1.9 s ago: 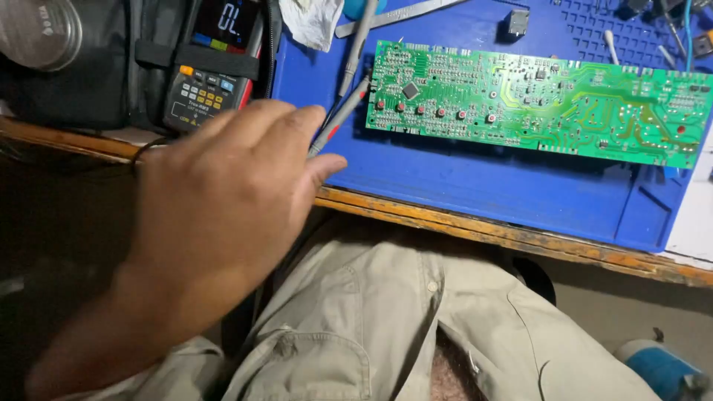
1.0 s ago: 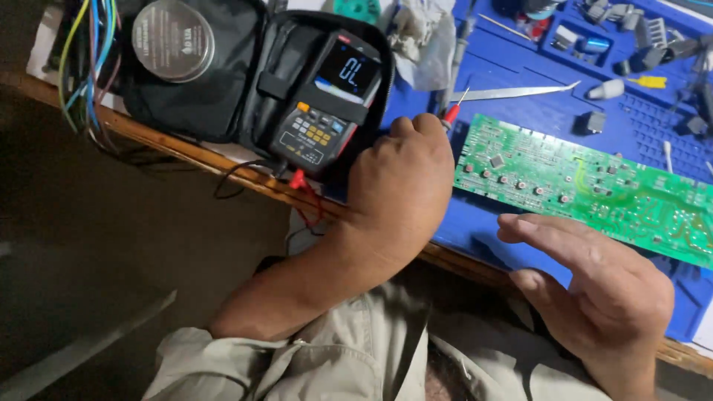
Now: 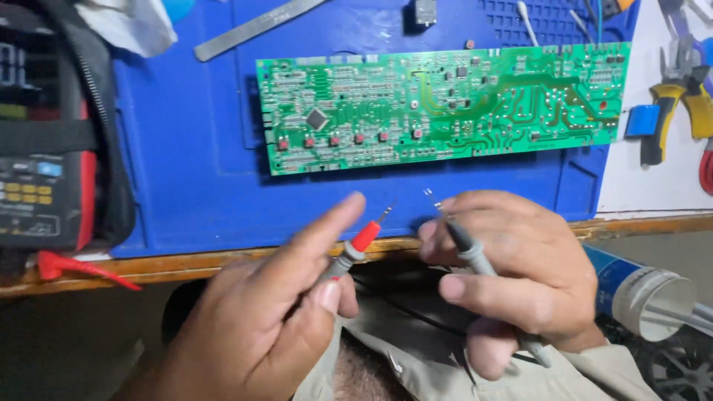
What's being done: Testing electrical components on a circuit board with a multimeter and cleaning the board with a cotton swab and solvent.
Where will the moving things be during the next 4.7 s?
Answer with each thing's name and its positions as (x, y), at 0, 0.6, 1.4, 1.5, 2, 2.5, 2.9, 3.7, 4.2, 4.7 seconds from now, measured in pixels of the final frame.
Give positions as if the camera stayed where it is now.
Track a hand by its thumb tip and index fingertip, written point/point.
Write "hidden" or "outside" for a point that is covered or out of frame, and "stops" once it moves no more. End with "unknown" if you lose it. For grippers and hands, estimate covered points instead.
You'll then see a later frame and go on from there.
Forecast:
long green circuit board: (443, 107) (454, 157) (444, 125) (445, 126) (440, 137) (440, 135) (440, 137) (439, 142) stops
red and grey multimeter probe: (332, 276) (415, 227) (379, 231) (382, 223) (389, 222) (387, 210) (388, 203) (383, 204) (376, 209) (378, 207)
black and grey multimeter probe: (498, 295) (570, 247) (563, 258) (567, 260) (554, 265) (550, 263) (548, 266) (560, 270) (567, 263) (568, 257)
left hand: (330, 292)/(355, 214) (440, 233)/(427, 154) (443, 218)/(442, 162) (443, 214)/(442, 164) (440, 211)/(440, 172) (443, 197)/(440, 163) (443, 187)/(440, 161) (438, 187)/(437, 163) (434, 195)/(433, 159) (434, 192)/(434, 157)
right hand: (499, 372)/(456, 278) (554, 240)/(530, 170) (516, 223)/(548, 192) (519, 222)/(546, 200) (508, 235)/(519, 211) (503, 222)/(517, 207) (501, 221)/(517, 210) (512, 236)/(521, 211) (515, 232)/(523, 207) (515, 223)/(525, 204)

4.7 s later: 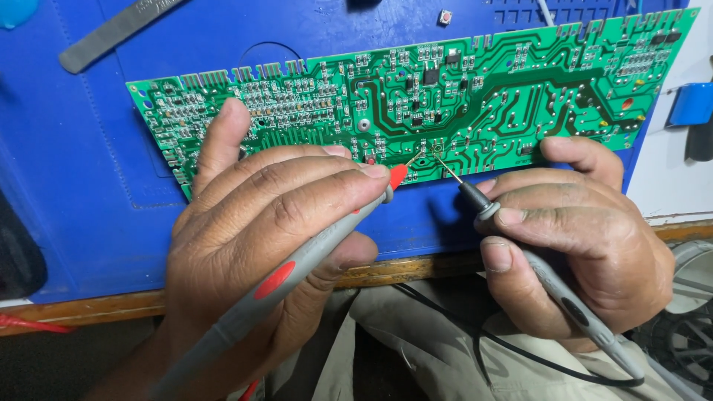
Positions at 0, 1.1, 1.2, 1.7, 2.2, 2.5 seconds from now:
black and grey multimeter probe: (554, 286) (553, 283) (552, 283) (550, 281) (568, 295) (571, 289)
left hand: (377, 234)/(378, 185) (358, 240)/(375, 186) (359, 241)/(373, 186) (357, 237)/(372, 187) (358, 234)/(373, 185) (373, 227)/(376, 183)
right hand: (494, 242)/(510, 227) (493, 242)/(514, 222) (490, 241)/(508, 223) (488, 244)/(505, 222) (500, 262)/(509, 240) (500, 250)/(515, 234)

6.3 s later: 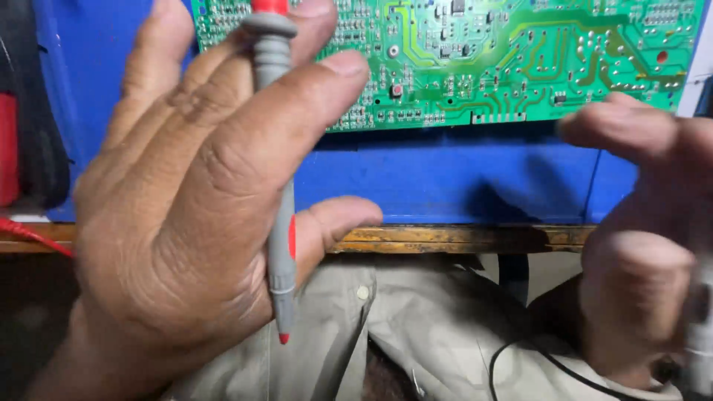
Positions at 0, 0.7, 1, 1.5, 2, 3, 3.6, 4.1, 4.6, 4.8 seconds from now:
long green circuit board: (440, 50) (459, 63) (452, 125) (454, 148) (449, 154) stops
red and grey multimeter probe: (278, 184) (276, 111) (290, 185) (299, 216) (363, 283) (344, 279) (348, 277) (349, 279) (338, 268) (338, 266)
black and grey multimeter probe: (699, 301) (628, 214) (590, 260) (569, 277) (571, 289) stops
left hand: (374, 364)/(309, 252) (336, 168)/(313, 45) (357, 232)/(320, 139) (381, 285)/(324, 168) (405, 295)/(404, 229) (394, 262)/(390, 241) (395, 260)/(395, 238) (396, 262)/(395, 239) (385, 258)/(389, 223) (382, 256)/(388, 220)
right hand: (626, 242)/(634, 117) (620, 259)/(611, 118) (569, 259)/(547, 209) (507, 248)/(529, 218) (511, 255)/(520, 231) (510, 260)/(516, 234) (500, 251)/(508, 227) stops

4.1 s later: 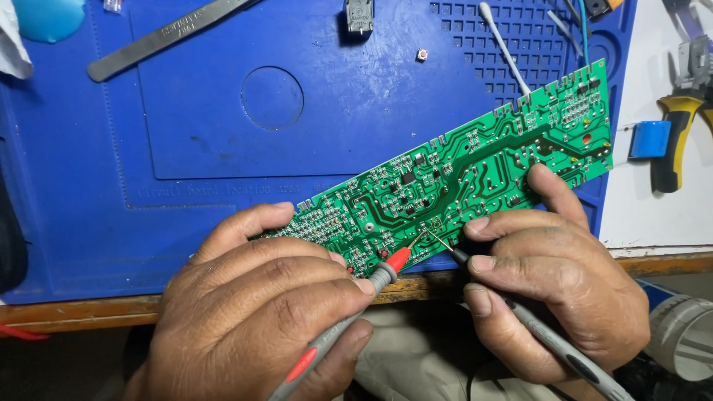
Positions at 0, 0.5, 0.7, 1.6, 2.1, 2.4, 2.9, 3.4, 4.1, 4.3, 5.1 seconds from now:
long green circuit board: (414, 205) (414, 205) (415, 204) (415, 204) (417, 203) (414, 200) (413, 197) (411, 181) (423, 133) (420, 114) (419, 91)
red and grey multimeter probe: (323, 343) (311, 333) (311, 331) (299, 314) (289, 314) (324, 323) (320, 335) (291, 328) (209, 249) (187, 201) (183, 166)
black and grey multimeter probe: (540, 332) (540, 330) (542, 329) (542, 334) (553, 335) (555, 332) (581, 316) (598, 322) (598, 317) (595, 311) (585, 310)
left hand: (371, 321)/(368, 297) (359, 317)/(362, 281) (356, 316)/(361, 278) (356, 298)/(352, 264) (346, 304)/(350, 261) (344, 328)/(349, 306) (347, 303)/(348, 288) (348, 284)/(335, 270) (291, 201)/(266, 159) (275, 167)/(248, 115) (252, 124)/(228, 74)
right hand: (479, 292)/(483, 269) (479, 291)/(483, 270) (480, 290)/(484, 269) (477, 292)/(480, 271) (486, 295)/(494, 274) (504, 303)/(514, 271) (536, 281)/(556, 250) (568, 300)/(598, 268) (566, 287)/(588, 261) (562, 287)/(582, 258) (546, 284)/(566, 250)

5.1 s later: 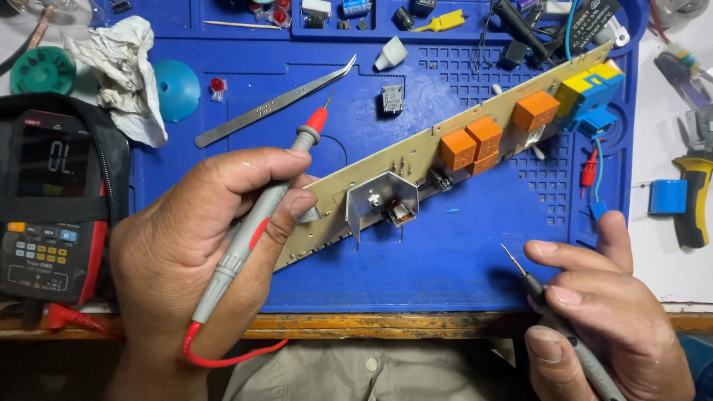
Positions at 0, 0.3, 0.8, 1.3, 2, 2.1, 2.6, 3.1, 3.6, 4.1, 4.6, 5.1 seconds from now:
long green circuit board: (429, 167) (440, 194) (431, 235) (434, 244) stops
red and grey multimeter probe: (260, 218) (300, 300) (353, 342) (357, 347) (339, 375) (339, 375) (339, 373) (339, 369) (336, 363) stops
black and grey multimeter probe: (583, 354) (586, 366) (554, 379) (539, 381) (542, 378) (541, 379) (539, 376) (538, 375) (537, 373) (539, 373) stops
left hand: (307, 189)/(294, 156) (319, 324)/(345, 241) (377, 337)/(371, 342) (368, 354)/(376, 361) (391, 362)/(393, 316) (394, 362)/(394, 316) (397, 364)/(393, 316) (397, 358)/(394, 311) (396, 350)/(395, 309) (397, 347)/(393, 305) stops
right hand: (549, 328)/(564, 298) (551, 340)/(573, 318) (510, 347)/(529, 326) (486, 338)/(490, 321) (481, 332)/(483, 317) (480, 330)/(482, 316) (480, 329)/(481, 314) (479, 329)/(480, 313) (478, 328)/(479, 313) (482, 329)/(483, 312) (481, 327)/(483, 313) (483, 324)/(487, 307)

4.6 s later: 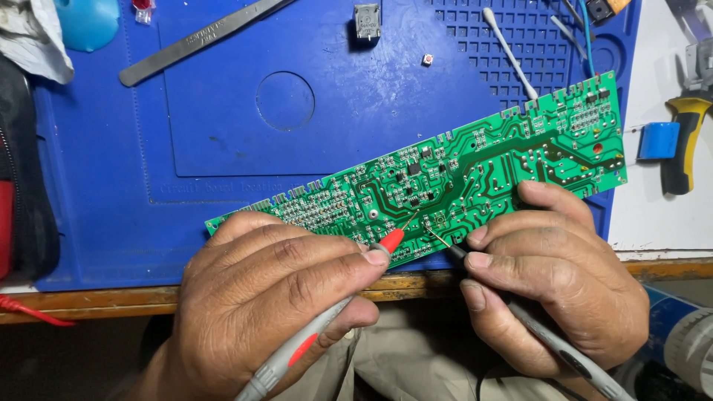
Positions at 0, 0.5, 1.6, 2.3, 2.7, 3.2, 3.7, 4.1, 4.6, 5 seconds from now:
red and grey multimeter probe: (313, 330) (314, 328) (313, 330) (313, 337) (322, 346) (331, 360) (336, 363) stops
black and grey multimeter probe: (537, 330) (541, 327) (536, 332) (548, 337) stops
left hand: (384, 310)/(379, 263) (384, 309)/(379, 260) (383, 310)/(378, 263) (382, 314)/(376, 267) (385, 321)/(379, 276) (392, 333)/(379, 293) (393, 349)/(383, 303) (393, 353)/(384, 306) stops
right hand: (473, 285)/(477, 269) (474, 282)/(481, 263) (472, 286)/(477, 269) (491, 294)/(496, 278) (492, 297)/(497, 279) stops

